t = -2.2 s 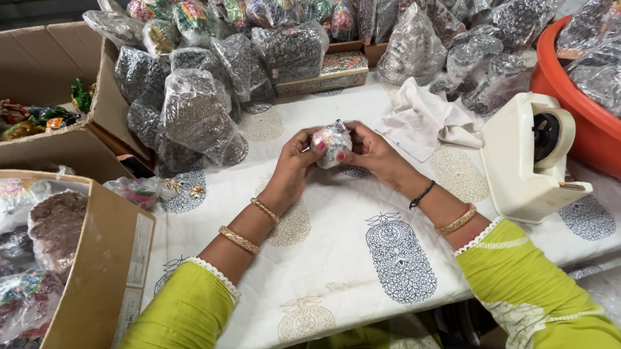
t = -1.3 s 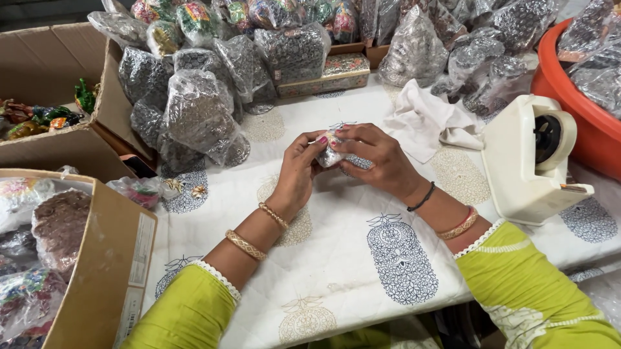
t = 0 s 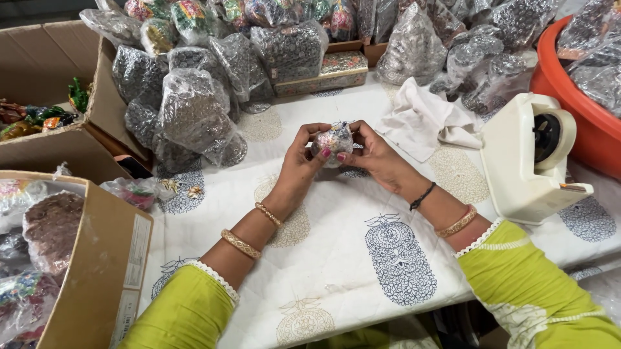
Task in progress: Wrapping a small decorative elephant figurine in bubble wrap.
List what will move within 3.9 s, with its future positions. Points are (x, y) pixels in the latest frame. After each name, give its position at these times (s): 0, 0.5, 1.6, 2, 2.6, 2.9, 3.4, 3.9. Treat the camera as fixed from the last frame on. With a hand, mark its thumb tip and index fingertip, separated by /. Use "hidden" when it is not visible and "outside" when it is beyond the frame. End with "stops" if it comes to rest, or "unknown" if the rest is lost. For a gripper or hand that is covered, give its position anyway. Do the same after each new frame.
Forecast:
small bubble-wrapped elephant figurine: (333, 144) (337, 150) (339, 155) (338, 153) (328, 144) (324, 149) (324, 155) (322, 156)
left hand: (333, 152)/(331, 130) (337, 156)/(334, 133) (338, 163)/(337, 139) (338, 161)/(337, 137) (311, 142)/(320, 136) (310, 139)/(317, 144) (316, 142)/(324, 153) (315, 143)/(321, 152)
right hand: (342, 157)/(342, 134) (343, 155)/(340, 138) (342, 147)/(340, 139) (355, 131)/(342, 133) (347, 139)/(343, 121) (338, 163)/(331, 140) (339, 156)/(339, 148) (335, 164)/(327, 147)

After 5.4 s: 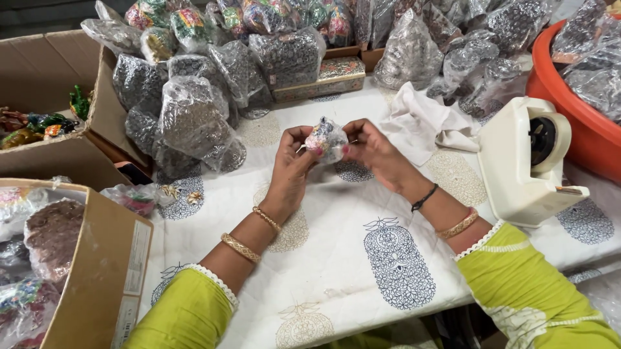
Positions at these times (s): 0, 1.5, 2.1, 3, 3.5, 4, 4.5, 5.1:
small bubble-wrapped elephant figurine: (326, 142) (329, 155) (327, 158) (343, 164) (337, 159) (330, 151) (328, 151) (325, 159)
left hand: (321, 149)/(313, 133) (320, 163)/(330, 153) (322, 167)/(332, 156) (325, 174)/(345, 161) (328, 173)/(341, 149) (332, 164)/(326, 144) (327, 153)/(323, 135) (314, 145)/(321, 154)
right hand: (345, 150)/(345, 131) (348, 157)/(350, 145) (348, 155)/(343, 149) (352, 159)/(342, 141) (345, 151)/(343, 143) (343, 153)/(345, 138) (342, 149)/(343, 138) (334, 156)/(331, 146)

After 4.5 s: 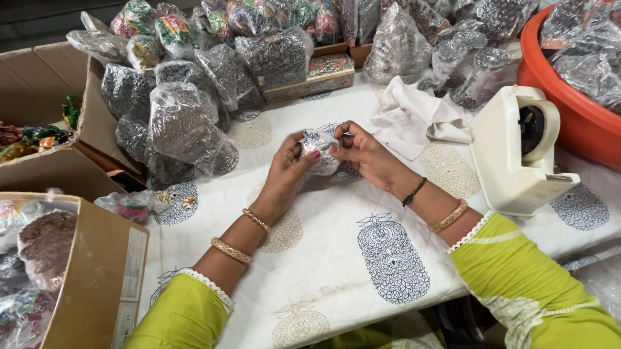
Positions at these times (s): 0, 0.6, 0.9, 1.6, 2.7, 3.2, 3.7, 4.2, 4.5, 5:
small bubble-wrapped elephant figurine: (320, 152) (317, 161) (321, 157) (321, 164) (320, 165) (318, 165) (322, 163) (320, 163) (318, 162) (311, 160)
left hand: (319, 154)/(314, 136) (305, 147)/(314, 155) (316, 152)/(313, 144) (318, 156)/(314, 151) (312, 160)/(308, 155) (310, 160)/(306, 156) (311, 158)/(307, 153) (311, 157)/(307, 151) (309, 156)/(304, 151) (313, 163)/(306, 151)
right hand: (334, 149)/(335, 138) (326, 157)/(323, 147) (329, 149)/(329, 143) (323, 158)/(323, 149) (327, 164)/(323, 151) (327, 161)/(323, 150) (336, 158)/(324, 141) (331, 159)/(326, 146) (335, 161)/(327, 143) (326, 165)/(323, 155)

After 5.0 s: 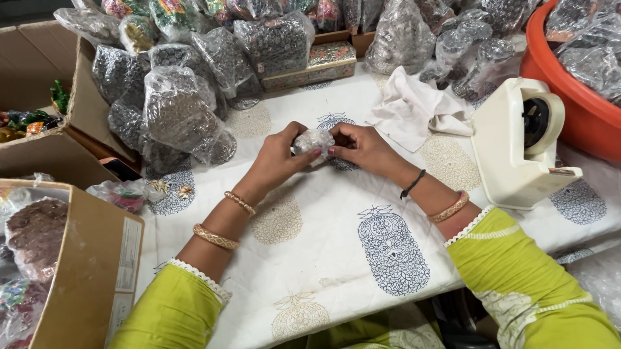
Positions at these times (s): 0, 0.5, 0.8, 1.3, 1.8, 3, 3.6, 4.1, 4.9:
small bubble-wrapped elephant figurine: (313, 146) (312, 146) (310, 146) (314, 145) (315, 147) (317, 149) (321, 151) (320, 148) (326, 137)
left hand: (316, 149)/(309, 137) (314, 147)/(303, 138) (315, 148)/(303, 136) (316, 151)/(305, 135) (319, 155)/(310, 135) (323, 156)/(315, 134) (325, 160)/(318, 135) (323, 153)/(317, 133) (326, 148)/(322, 124)
right hand: (329, 152)/(326, 142) (328, 154)/(329, 146) (327, 158)/(327, 151) (336, 137)/(334, 128) (329, 147)/(325, 131) (333, 144)/(337, 140) (327, 143)/(329, 137) (332, 137)/(331, 124) (329, 149)/(330, 132)

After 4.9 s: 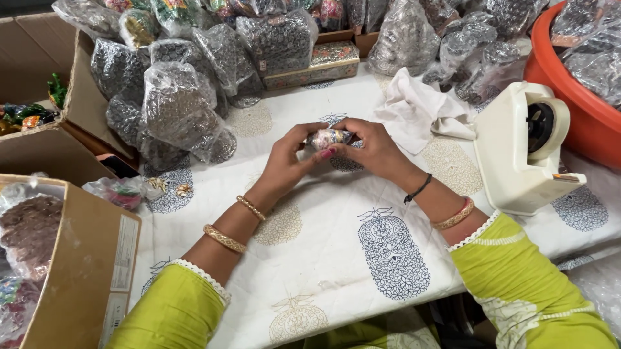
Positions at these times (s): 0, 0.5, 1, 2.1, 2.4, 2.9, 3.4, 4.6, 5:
small bubble-wrapped elephant figurine: (328, 140) (322, 150) (322, 150) (319, 139) (321, 149) (329, 148) (336, 150) stops
left hand: (327, 151)/(324, 126) (322, 150)/(321, 135) (320, 142)/(321, 137) (308, 132)/(311, 125) (303, 132)/(313, 143) (326, 153)/(319, 131) (332, 158)/(323, 135) (333, 158)/(327, 135) (330, 152)/(323, 134)
right hand: (330, 151)/(332, 134) (335, 146)/(331, 135) (338, 138)/(334, 136) (334, 141)/(329, 125) (325, 159)/(323, 135) (334, 146)/(330, 125) (339, 136)/(338, 126) (337, 151)/(335, 133) (336, 136)/(340, 123)

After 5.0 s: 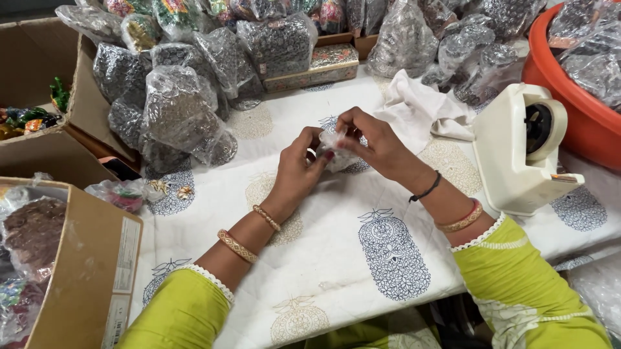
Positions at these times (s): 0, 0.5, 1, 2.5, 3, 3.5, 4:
small bubble-wrapped elephant figurine: (338, 151) (342, 148) (338, 159) (339, 162) (341, 165) (341, 167) (341, 161)
left hand: (332, 155)/(325, 137) (335, 157)/(329, 140) (327, 156)/(326, 140) (336, 156)/(328, 142) (336, 156)/(329, 145) (336, 174)/(342, 154) (341, 179)/(341, 144)
right hand: (338, 139)/(342, 126) (359, 129)/(358, 116) (342, 155)/(343, 138) (344, 153)/(338, 142) (342, 150)/(341, 136) (347, 159)/(337, 143) (345, 147)/(344, 138)

